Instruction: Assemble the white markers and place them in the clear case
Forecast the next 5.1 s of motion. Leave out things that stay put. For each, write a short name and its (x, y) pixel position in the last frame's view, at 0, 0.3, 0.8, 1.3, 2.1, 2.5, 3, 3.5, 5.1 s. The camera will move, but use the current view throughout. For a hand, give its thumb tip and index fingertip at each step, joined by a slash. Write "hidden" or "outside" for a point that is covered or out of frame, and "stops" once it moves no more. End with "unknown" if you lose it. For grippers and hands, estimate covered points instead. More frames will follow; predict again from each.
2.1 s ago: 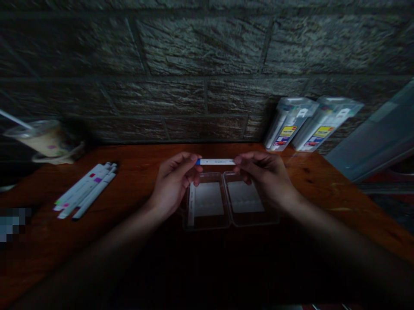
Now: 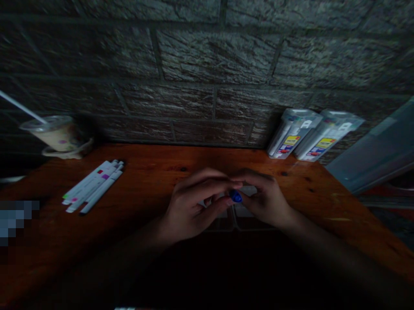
white marker with blue caps: (235, 195) (235, 197) (237, 196) (224, 184) (216, 188) (217, 188) (226, 201) (210, 193) (203, 207)
left hand: (231, 199)/(245, 187) (229, 201)/(246, 189) (230, 199)/(244, 188) (229, 180)/(230, 184) (220, 175)/(217, 172) (220, 175)/(218, 173) (236, 189)/(226, 169) (198, 160)/(197, 164) (205, 207)/(211, 178)
right hand: (229, 191)/(225, 185) (231, 189)/(224, 183) (230, 191)/(225, 185) (235, 185)/(228, 173) (230, 197)/(215, 181) (231, 198)/(217, 181) (230, 176)/(223, 168) (206, 173)/(210, 166) (201, 199)/(195, 189)

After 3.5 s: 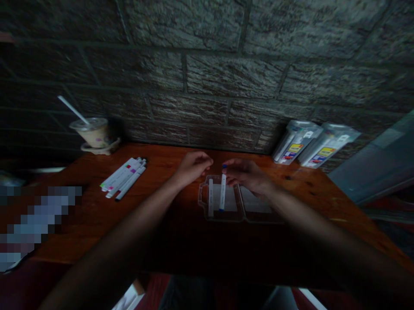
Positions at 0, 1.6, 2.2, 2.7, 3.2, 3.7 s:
white marker with blue caps: (223, 189) (216, 201) stops
left hand: (213, 161)/(213, 164) (219, 201)/(223, 177) (216, 194)/(220, 175) (207, 180)/(213, 181) stops
right hand: (221, 172)/(223, 166) (215, 194)/(210, 186) unknown

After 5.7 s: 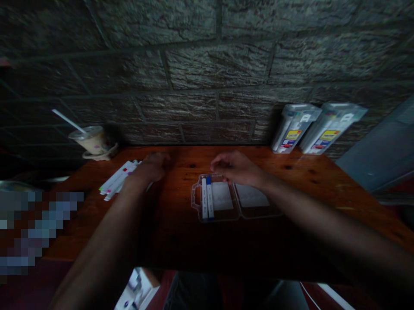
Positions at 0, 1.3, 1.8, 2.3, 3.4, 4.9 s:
white marker with black end: hidden (173, 190) (181, 176) (230, 157) (212, 161) (219, 163)
left hand: (158, 172)/(168, 160) (182, 169)/(173, 167) (187, 162)/(187, 159) (221, 145)/(215, 147) (216, 152)/(214, 160) (213, 155)/(214, 162)
right hand: (212, 169)/(211, 171) (208, 173)/(209, 179) (217, 166)/(218, 172) (227, 164)/(227, 173) (231, 168)/(230, 174) (230, 171)/(229, 170)

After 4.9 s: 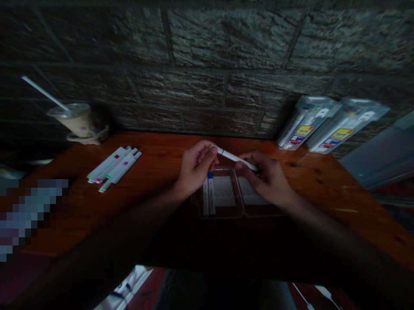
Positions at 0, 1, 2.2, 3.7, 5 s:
white marker with black end: (234, 158) (236, 159) (244, 154) (249, 156) (248, 157)
left hand: (220, 147)/(219, 155) (217, 148)/(221, 152) (223, 152)/(229, 146) (231, 162)/(235, 151) (229, 164)/(232, 153)
right hand: (237, 166)/(235, 164) (239, 166)/(236, 164) (246, 156)/(248, 154) (253, 155)/(257, 156) (251, 157)/(256, 157)

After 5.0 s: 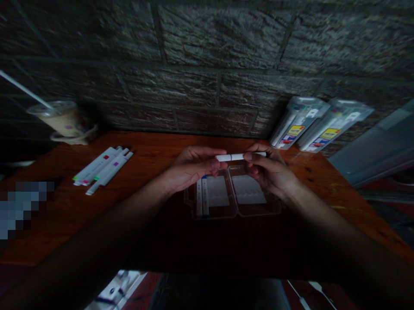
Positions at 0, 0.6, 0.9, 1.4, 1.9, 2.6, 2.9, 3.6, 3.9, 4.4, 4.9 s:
left hand: (222, 164)/(225, 152) (219, 153)/(221, 154) (223, 160)/(225, 151) (218, 150)/(223, 151) (223, 162)/(225, 150) (221, 154)/(223, 152) (222, 159)/(223, 151) (222, 161)/(221, 155) (223, 160)/(220, 159) stops
right hand: (244, 156)/(249, 156) (242, 156)/(248, 156) (243, 154)/(249, 154) (243, 154)/(248, 154) (243, 154)/(250, 153) (240, 156)/(247, 154) (240, 156)/(247, 154) (237, 159)/(243, 156) (235, 161)/(240, 159) stops

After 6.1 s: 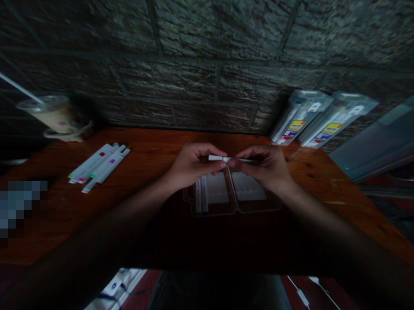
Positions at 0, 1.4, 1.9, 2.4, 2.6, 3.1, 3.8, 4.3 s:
white marker with black end: (233, 160) (230, 163) (230, 161) (228, 157) (227, 155) (220, 150) stops
left hand: (230, 164)/(228, 159) (230, 161)/(228, 162) (231, 163)/(229, 161) (224, 152)/(224, 152) (223, 151)/(223, 151) (212, 142)/(213, 145) (208, 140)/(208, 143) (207, 138)/(207, 142)
right hand: (228, 165)/(233, 162) (230, 164)/(230, 162) (229, 165)/(229, 159) (230, 163)/(230, 157) (233, 158)/(231, 156) (238, 152)/(235, 153) (235, 162)/(231, 149) (242, 153)/(231, 149)

